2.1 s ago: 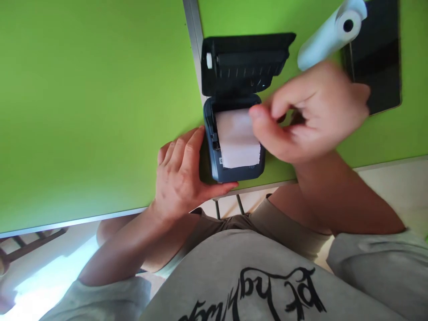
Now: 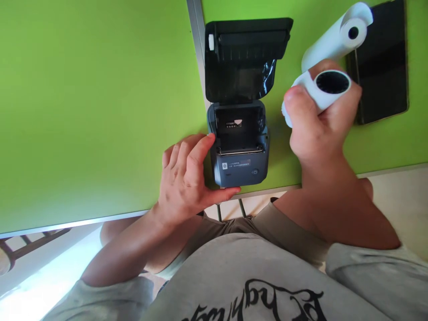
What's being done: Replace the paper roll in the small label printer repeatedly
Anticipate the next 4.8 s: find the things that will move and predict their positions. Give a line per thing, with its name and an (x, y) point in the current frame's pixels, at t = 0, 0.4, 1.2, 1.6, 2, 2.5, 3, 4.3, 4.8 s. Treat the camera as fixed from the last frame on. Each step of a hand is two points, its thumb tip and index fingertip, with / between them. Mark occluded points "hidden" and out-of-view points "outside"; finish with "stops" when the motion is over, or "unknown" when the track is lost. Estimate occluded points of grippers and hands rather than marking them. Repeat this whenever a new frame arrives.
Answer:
white paper roll with wide black core: (317, 91) (295, 81) (285, 76) stops
white paper roll with narrow core: (336, 40) (336, 40) (336, 40) (328, 55) (322, 62) (322, 66) (320, 85) (269, 144) (243, 127)
right hand: (283, 92)/(302, 110) (273, 92)/(284, 76) (315, 73)/outside (307, 81)/(313, 40) (299, 74)/(295, 55) (295, 85)/(312, 38) (297, 102)/(315, 55) (258, 154)/(254, 129) (250, 130)/(245, 135)

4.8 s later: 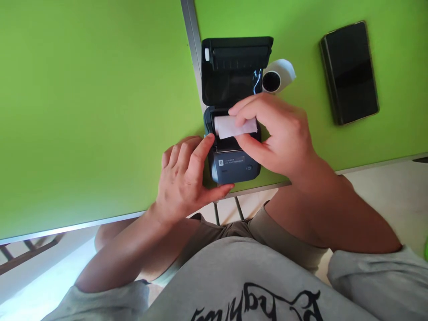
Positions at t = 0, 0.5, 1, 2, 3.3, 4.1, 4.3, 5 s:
white paper roll with narrow core: (235, 126) (233, 145) (236, 144) (240, 161) stops
left hand: (235, 185)/(213, 134) (233, 186)/(227, 145) (231, 188)/(230, 157) (231, 183)/(227, 142) (234, 183)/(213, 132) stops
right hand: (242, 130)/(238, 134) (238, 154)/(244, 162) unknown

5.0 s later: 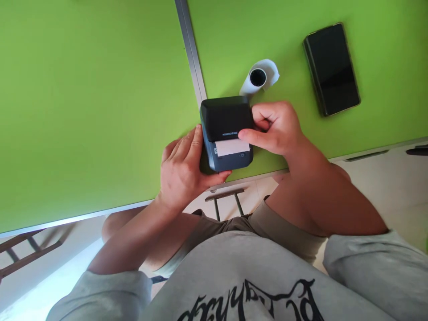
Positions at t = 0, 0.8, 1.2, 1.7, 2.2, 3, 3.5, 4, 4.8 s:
white paper roll with narrow core: (232, 147) (232, 147) (228, 130) (229, 126) (318, 46) (293, 61) (292, 59) (291, 56) (291, 56)
small label printer with black hinged lid: (227, 132) (225, 123) stops
right hand: (235, 136)/(271, 129) (236, 87)/(267, 97) (236, 120)/(231, 118) (236, 123)/(224, 115) (320, 50)/(334, 30) (275, 80)/(285, 48) unknown

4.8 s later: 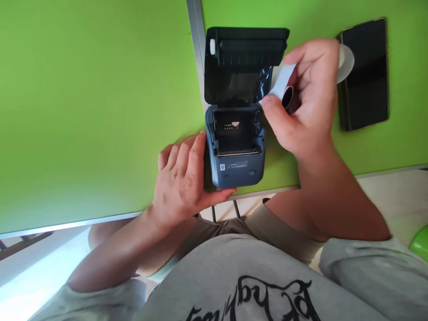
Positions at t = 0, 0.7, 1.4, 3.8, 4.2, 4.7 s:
white paper roll with wide black core: (281, 89) (277, 94) (288, 97) (274, 111) (248, 119) (243, 120)
right hand: (257, 103)/(279, 70) (264, 103)/(294, 92) (303, 86)/(304, 62) (245, 127)/(262, 107) (242, 131)/(244, 125) (240, 131)/(246, 135)

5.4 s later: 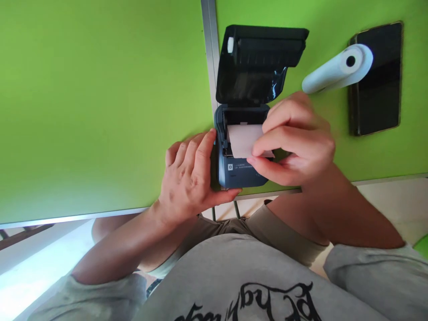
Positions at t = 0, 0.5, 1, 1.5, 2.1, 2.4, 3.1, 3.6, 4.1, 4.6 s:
white paper roll with wide black core: (247, 140) (248, 146) (247, 148) (251, 166) stops
small label printer with black hinged lid: (244, 131) (245, 131) (245, 130) (246, 141) (244, 142) (244, 142) stops
left hand: (244, 191)/(218, 129) (235, 189)/(244, 163) (234, 187)/(244, 165) (234, 187)/(244, 164) (239, 187)/(238, 141) (239, 187)/(237, 141) (244, 192)/(216, 129) (241, 188)/(224, 126) (241, 193)/(221, 134) (240, 190)/(224, 132)
right hand: (247, 152)/(255, 158) (278, 121)/(279, 118) (297, 119)/(297, 59) (274, 122)/(272, 100) (249, 146)/(243, 117) (248, 143)/(238, 117) (261, 121)/(256, 107) (260, 125)/(253, 107) (247, 146)/(244, 94) (248, 162)/(244, 111)

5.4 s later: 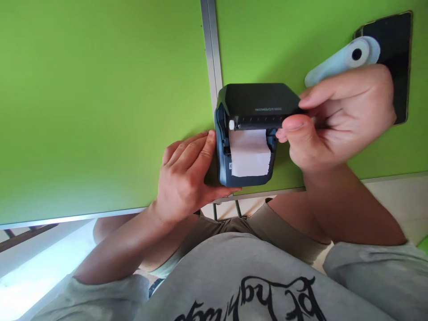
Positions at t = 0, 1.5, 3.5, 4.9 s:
white paper roll with wide black core: (249, 150) hidden (299, 89) (299, 89)
white paper roll with narrow core: (344, 62) (344, 62) hidden (381, 50)

